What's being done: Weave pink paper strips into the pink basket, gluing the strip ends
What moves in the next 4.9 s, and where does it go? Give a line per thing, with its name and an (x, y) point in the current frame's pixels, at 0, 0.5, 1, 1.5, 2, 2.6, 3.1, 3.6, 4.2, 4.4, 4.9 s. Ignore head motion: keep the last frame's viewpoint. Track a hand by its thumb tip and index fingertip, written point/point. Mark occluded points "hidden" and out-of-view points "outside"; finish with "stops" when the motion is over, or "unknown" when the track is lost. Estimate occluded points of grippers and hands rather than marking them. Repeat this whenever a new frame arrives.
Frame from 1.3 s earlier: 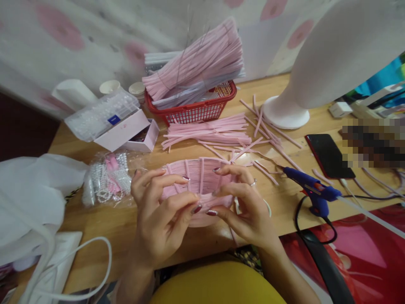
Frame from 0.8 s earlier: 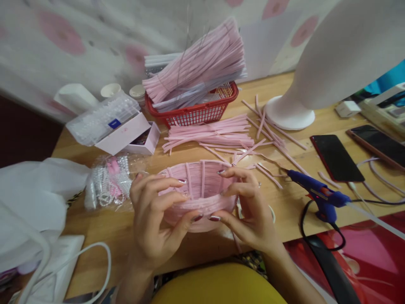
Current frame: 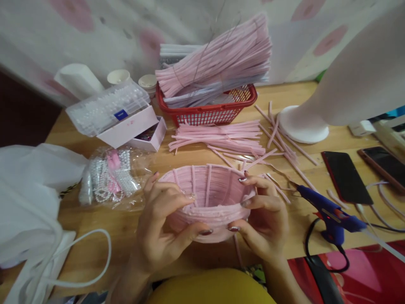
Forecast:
pink woven basket: (206, 202) (205, 207) (203, 210) (200, 212) (143, 248) (138, 221) (139, 220) (156, 190) (167, 200) (171, 203) (161, 214)
long pink strip: hidden hidden hidden hidden hidden hidden hidden hidden (221, 153) (237, 123) (241, 197)
left hand: (203, 218)/(191, 203) (197, 223)/(198, 213) (175, 222)/(163, 197) (178, 247)/(171, 230) (174, 266)/(179, 279) (180, 240)/(180, 222) (104, 256)/(109, 247) (129, 210)/(118, 190) unknown
right hand: (230, 221)/(243, 207) (234, 222)/(245, 211) (245, 223)/(258, 207) (227, 249)/(236, 213) (229, 241)/(222, 217) (219, 172)/(222, 159) unknown

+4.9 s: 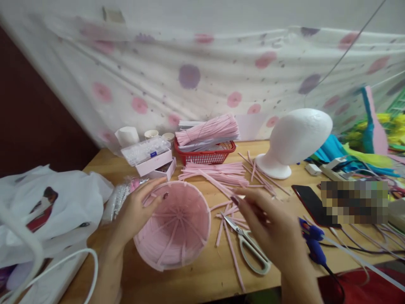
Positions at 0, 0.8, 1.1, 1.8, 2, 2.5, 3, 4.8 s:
pink woven basket: (173, 225) (182, 231) (181, 231) (181, 232) (182, 233) (182, 236) (184, 238) (183, 235)
long pink strip: (227, 193) (214, 206) (214, 206) (211, 207) (209, 203) (201, 195) (202, 199) (138, 272)
blue hot glue gun: (311, 231) (311, 231) (311, 231) (311, 231) (311, 231) (311, 231) (311, 231) (307, 220)
left hand: (164, 193)/(165, 180) (177, 193)/(190, 185) (172, 197)/(193, 193) (173, 197)/(192, 191) (175, 197)/(192, 191) (181, 198)/(195, 185) (184, 195)/(198, 180) (150, 211)/(156, 204)
right hand: (241, 197)/(235, 196) (225, 212)/(218, 213) (226, 212)/(219, 214) (221, 214)/(216, 215) (217, 210)/(213, 209) (210, 200)/(205, 202) (214, 205)/(208, 207) (295, 222)/(305, 233)

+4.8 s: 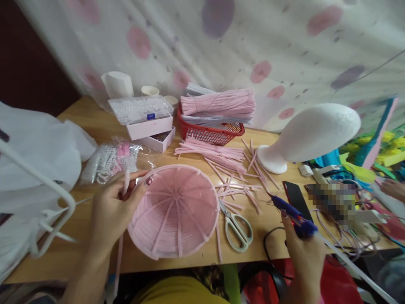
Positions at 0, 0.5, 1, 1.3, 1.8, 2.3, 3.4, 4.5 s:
pink woven basket: (173, 210) (178, 211) (181, 203) (180, 210) stops
long pink strip: (121, 241) (123, 246) (123, 242) (125, 245) (127, 242) (128, 237) (130, 233) (132, 234)
blue hot glue gun: (293, 215) (260, 211) (265, 209) (258, 207) (251, 203) (249, 203) (252, 208) (249, 204)
left hand: (140, 181)/(147, 174) (155, 178)/(159, 166) (158, 170)/(164, 162) (161, 174)/(168, 165) (161, 174)/(169, 168) (160, 174)/(168, 165) stops
right hand: (280, 214)/(285, 224) (243, 209)/(238, 217) (251, 207)/(242, 217) (241, 204)/(242, 219) (232, 201)/(243, 218) (233, 201)/(238, 215) (234, 205)/(249, 227) (232, 200)/(243, 218)

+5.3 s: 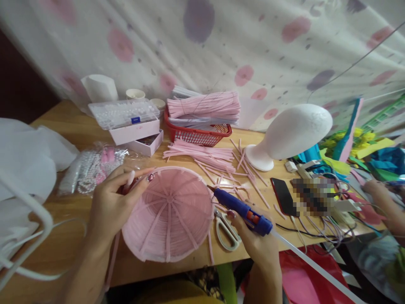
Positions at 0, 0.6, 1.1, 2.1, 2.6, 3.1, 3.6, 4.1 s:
pink woven basket: (168, 214) (169, 215) (170, 216) (171, 217) (171, 218) (171, 219) (170, 223) (170, 223)
long pink strip: (116, 241) (117, 241) (117, 242) (117, 243) (117, 240) (116, 238) (108, 248) (107, 300)
blue hot glue gun: (242, 210) (247, 220) (250, 228) (248, 228) (247, 235) (282, 212) (275, 211) (275, 211)
right hand: (226, 208)/(238, 227) (230, 217)/(239, 234) (233, 223)/(246, 244) (231, 224)/(243, 244) (230, 231)/(240, 249) (268, 206)/(262, 215) (276, 248)/(274, 257) outside/(114, 282)

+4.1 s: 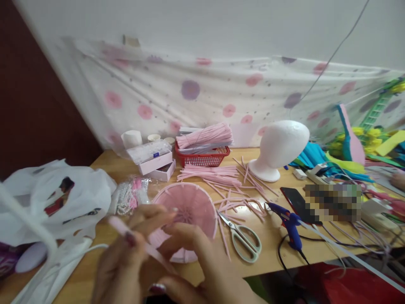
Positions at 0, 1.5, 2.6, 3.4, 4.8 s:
pink woven basket: (186, 216) (182, 224) (183, 223) (184, 223) (187, 227)
long pink strip: (155, 254) (218, 202) (219, 203) (217, 201) (221, 202)
left hand: (136, 227)/(163, 222) (169, 188)/(173, 181) (185, 182)/(200, 184) (186, 181)/(202, 173) (181, 189)/(204, 187)
right hand: (155, 287)/(161, 233) (230, 209)/(222, 206) (227, 207)/(223, 208) (223, 204)/(219, 204) (218, 198)/(227, 202)

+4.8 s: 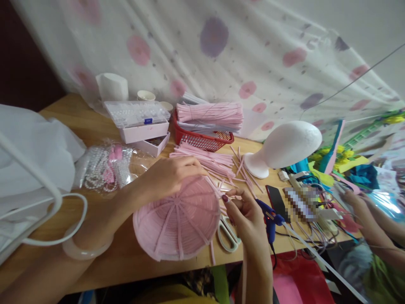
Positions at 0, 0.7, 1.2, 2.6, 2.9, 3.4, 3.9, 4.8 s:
pink woven basket: (177, 216) (177, 216) (177, 215) (178, 215) (178, 214) (179, 215) (179, 216) (180, 224)
long pink strip: (222, 198) (218, 197) (220, 198) (223, 201) (225, 212) (224, 215) (223, 214) (219, 199)
left hand: (176, 173)/(205, 176) (176, 174)/(204, 178) (175, 174)/(203, 178) (181, 170)/(203, 171) (180, 169)/(202, 170) (174, 173)/(204, 175) (175, 174)/(206, 173) (185, 175)/(185, 175)
right hand: (222, 195)/(227, 197) (220, 199)/(217, 202) (220, 196)/(220, 199) (223, 197)/(232, 200) (224, 205)/(231, 207) (223, 201)/(235, 211) (222, 202)/(236, 212) (218, 195)/(224, 204)

